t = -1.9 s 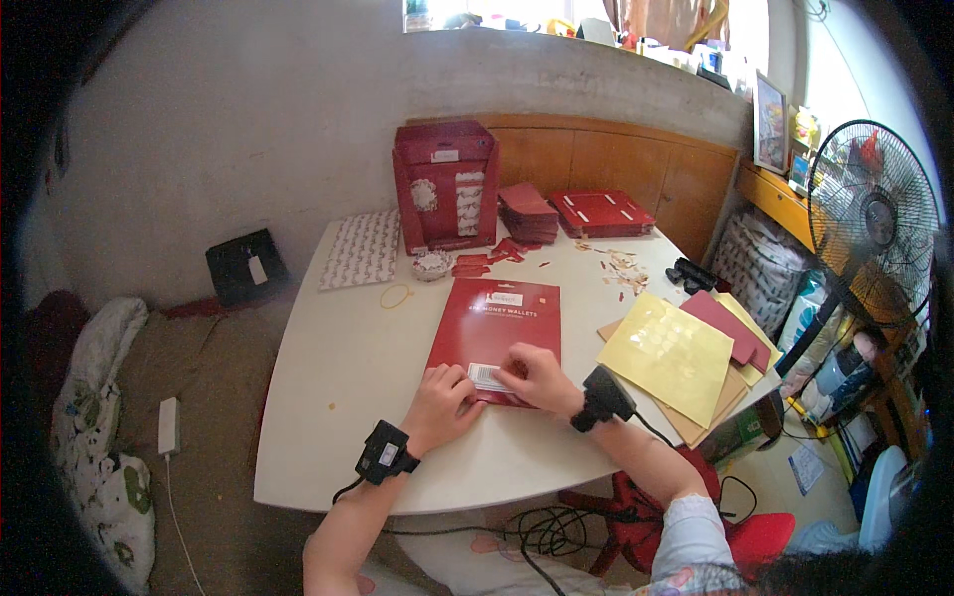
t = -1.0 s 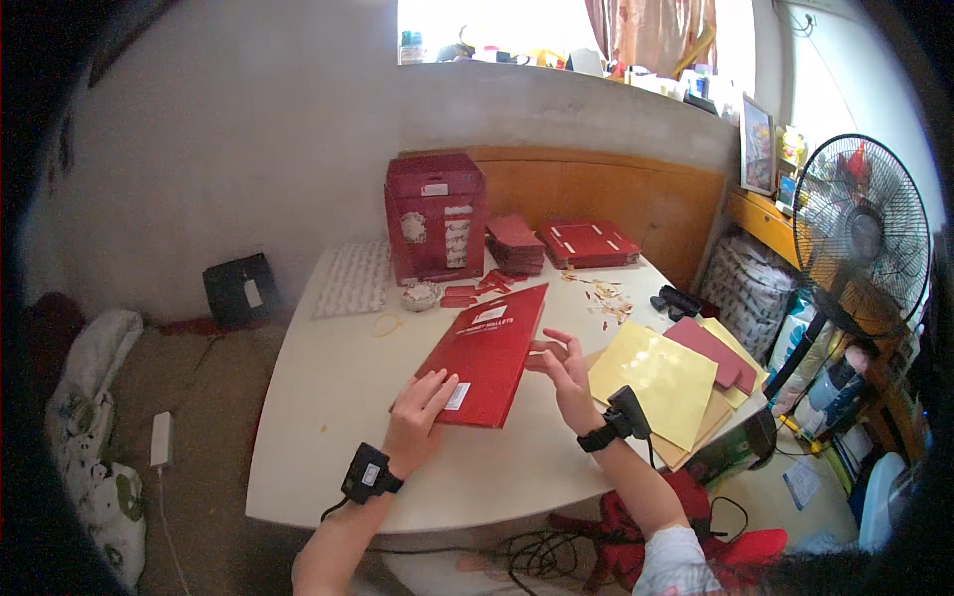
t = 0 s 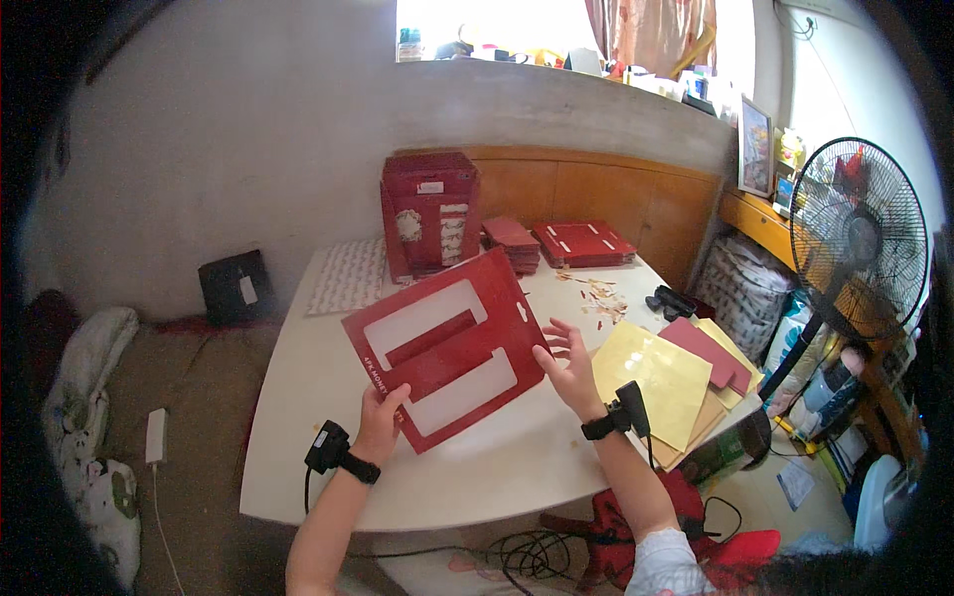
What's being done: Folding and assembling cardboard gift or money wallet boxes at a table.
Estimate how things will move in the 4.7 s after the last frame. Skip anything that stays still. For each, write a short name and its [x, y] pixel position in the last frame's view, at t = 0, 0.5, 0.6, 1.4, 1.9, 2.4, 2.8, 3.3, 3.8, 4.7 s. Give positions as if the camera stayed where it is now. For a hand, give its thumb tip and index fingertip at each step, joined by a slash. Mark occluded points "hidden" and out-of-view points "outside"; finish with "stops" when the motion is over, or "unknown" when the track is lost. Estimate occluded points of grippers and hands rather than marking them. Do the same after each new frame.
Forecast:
red cardboard money wallet box: [444, 349] [475, 401] [477, 409] [478, 429] [478, 429] [483, 433] [479, 427] [482, 429] [482, 429] [479, 418]
left hand: [405, 383]/[409, 372] [431, 399]/[428, 386] [434, 406]/[430, 388] [452, 441]/[462, 402] [455, 420]/[456, 405] [447, 420]/[449, 420] [409, 391]/[388, 371] [437, 414]/[446, 414] [422, 413]/[435, 411] [446, 427]/[446, 416]
right hand: [536, 348]/[548, 322] [492, 413]/[482, 368] [492, 425]/[469, 379] [487, 431]/[466, 407] [477, 412]/[482, 404] [478, 415]/[482, 415] [484, 410]/[489, 408] [484, 409]/[491, 410] [498, 407]/[496, 407] [503, 423]/[502, 414]

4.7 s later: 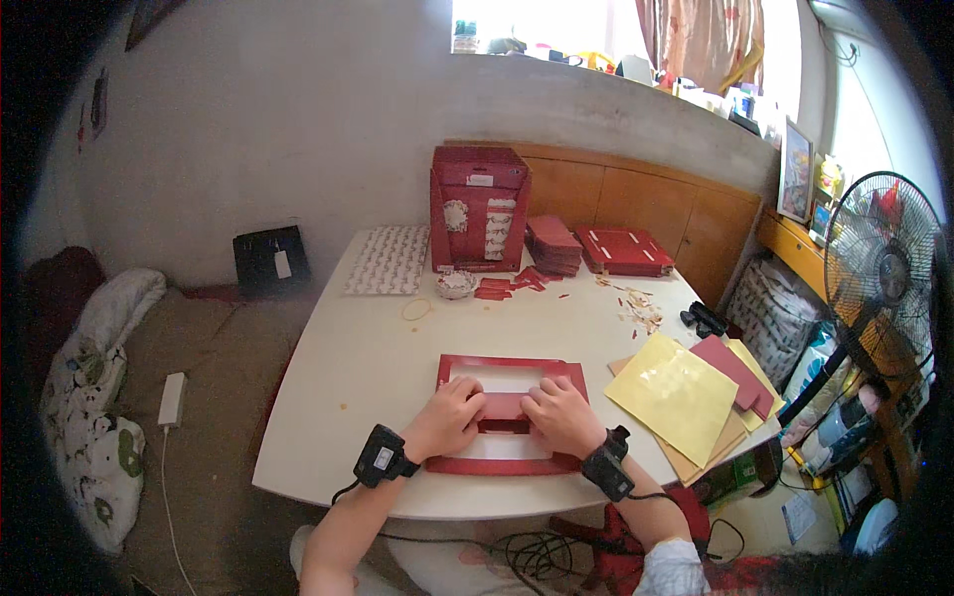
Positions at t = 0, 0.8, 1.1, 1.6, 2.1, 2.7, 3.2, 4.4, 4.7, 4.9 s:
left hand: [475, 419]/[477, 409] [467, 411]/[456, 392] [477, 420]/[475, 408] [475, 419]/[475, 414] [485, 426]/[489, 406] [483, 424]/[486, 402] [481, 412]/[484, 387] [477, 417]/[474, 385] [477, 421]/[471, 394] [478, 422]/[472, 396]
right hand: [532, 422]/[533, 412] [534, 410]/[536, 406] [531, 407]/[535, 404] [519, 413]/[519, 405] [515, 414]/[514, 402] [508, 422]/[508, 411] [496, 298]/[478, 257] [496, 353]/[492, 340] [523, 383]/[523, 375] [529, 397]/[528, 394]

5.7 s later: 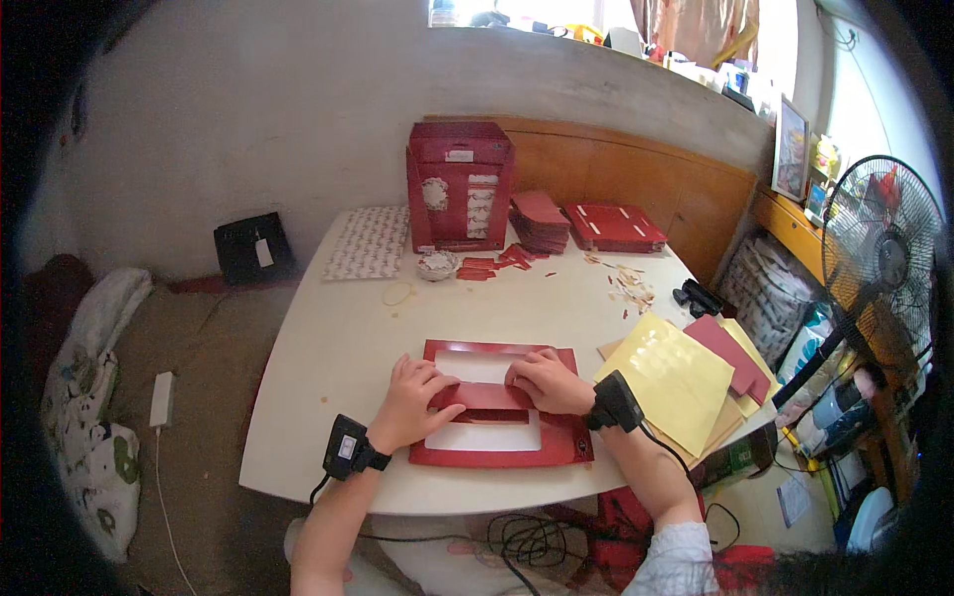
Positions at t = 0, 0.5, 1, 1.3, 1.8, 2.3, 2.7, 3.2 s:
left hand: [460, 410]/[455, 383] [454, 397]/[447, 372] [482, 435]/[472, 376] [482, 434]/[470, 374] [483, 435]/[472, 375] [478, 430]/[480, 389] [479, 433]/[479, 389] [482, 438]/[485, 387]
right hand: [517, 384]/[510, 384] [529, 368]/[528, 351] unknown

